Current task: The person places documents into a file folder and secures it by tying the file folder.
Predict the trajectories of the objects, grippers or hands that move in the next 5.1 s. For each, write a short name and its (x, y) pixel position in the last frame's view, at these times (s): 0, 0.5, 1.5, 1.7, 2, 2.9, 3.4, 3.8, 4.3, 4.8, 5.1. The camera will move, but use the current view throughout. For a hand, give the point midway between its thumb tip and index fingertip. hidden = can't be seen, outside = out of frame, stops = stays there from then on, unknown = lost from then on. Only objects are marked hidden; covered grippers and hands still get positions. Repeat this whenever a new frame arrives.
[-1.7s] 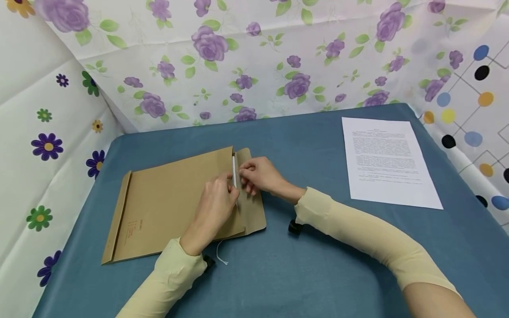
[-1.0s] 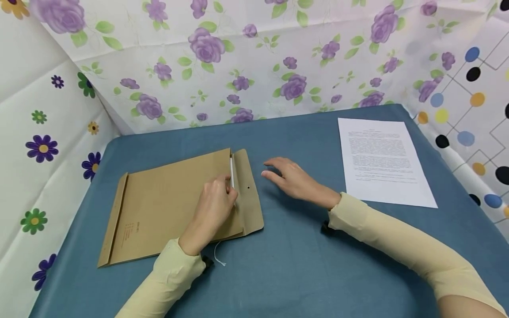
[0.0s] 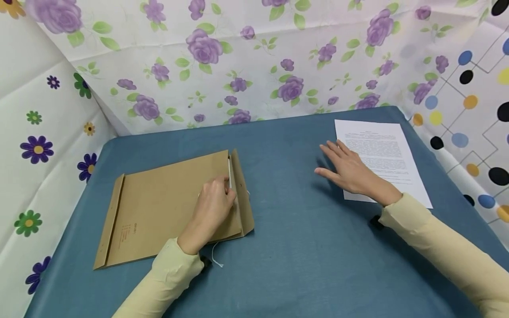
white printed paper sheet: (379, 161) (379, 161) (379, 161) (379, 161) (379, 161) (377, 160) (374, 160) (365, 164) (352, 165) (344, 157) (345, 143)

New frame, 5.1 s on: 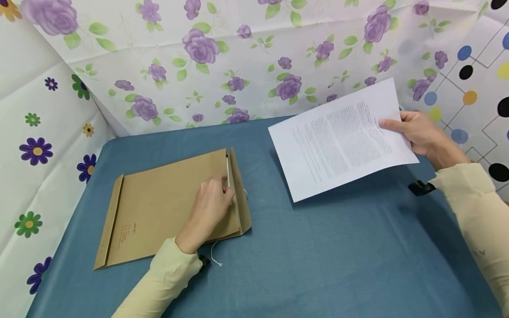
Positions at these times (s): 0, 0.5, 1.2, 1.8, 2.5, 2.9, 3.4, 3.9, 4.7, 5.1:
white printed paper sheet: (341, 141) (322, 124) (293, 164) (294, 171) (287, 165) (286, 162) (265, 175) (243, 186) stops
right hand: (371, 123) (355, 114) (325, 142) (324, 149) (315, 140) (314, 140) (293, 155) (287, 168) (271, 179) (260, 182)

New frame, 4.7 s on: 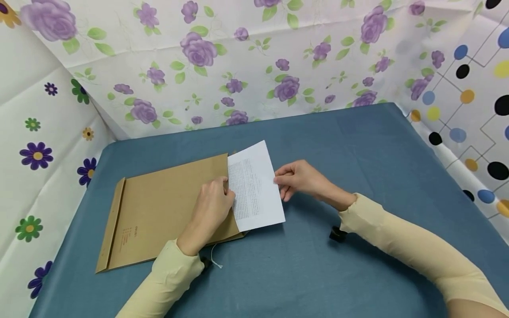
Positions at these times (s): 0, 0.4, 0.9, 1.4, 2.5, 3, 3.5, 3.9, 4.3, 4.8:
white printed paper sheet: (247, 188) (245, 189) (239, 192) (236, 195) (235, 195) (232, 177) hidden hidden hidden hidden
left hand: (225, 184) (224, 184) (224, 185) (224, 185) (226, 184) (227, 184) (229, 185) (232, 189) (231, 191) (236, 179)
right hand: (270, 180) (259, 183) (241, 188) (233, 187) (235, 199) (233, 200) (241, 174) (240, 194) (246, 195) (246, 193)

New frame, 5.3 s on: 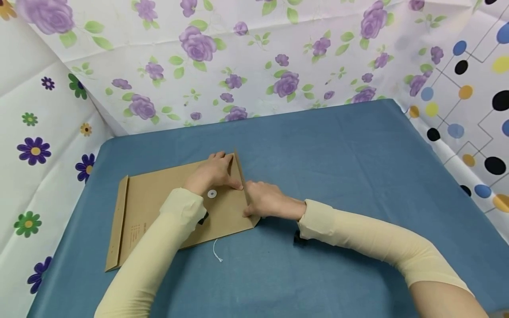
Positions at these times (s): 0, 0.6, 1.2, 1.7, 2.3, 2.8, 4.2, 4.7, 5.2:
brown string-tie file envelope: (184, 208) (198, 221) (238, 216) (275, 198) (274, 194) stops
left hand: (235, 168) (235, 157) (238, 159) (239, 152) stops
right hand: (242, 204) (261, 192) (272, 155) (276, 136) (267, 138) (271, 144) (268, 142) (276, 146) (281, 159)

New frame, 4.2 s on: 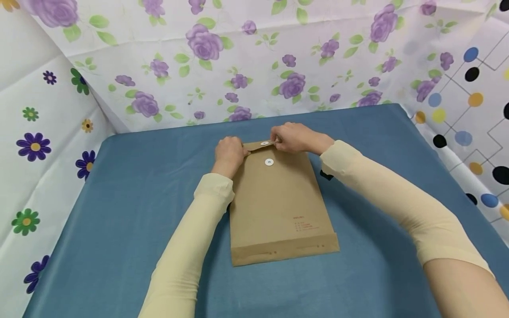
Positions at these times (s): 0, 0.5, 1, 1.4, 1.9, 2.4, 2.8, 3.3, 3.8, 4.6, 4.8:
left hand: (243, 153) (244, 155) (246, 154) (247, 149) (253, 150) (261, 153) (262, 154) (254, 157) (249, 153) (253, 155) (254, 156)
right hand: (272, 143) (282, 148) (286, 161) (285, 163) (286, 166) (280, 172) (275, 177) (264, 177) (256, 155) (259, 144) (260, 143)

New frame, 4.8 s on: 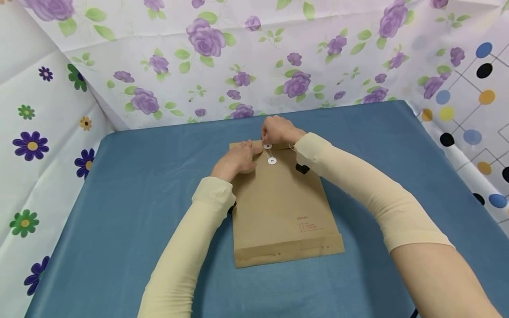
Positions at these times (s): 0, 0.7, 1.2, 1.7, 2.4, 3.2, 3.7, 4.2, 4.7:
right hand: (262, 142) (260, 143) (259, 141) (263, 142) (277, 145) (283, 165) (279, 170) (270, 170) (263, 156)

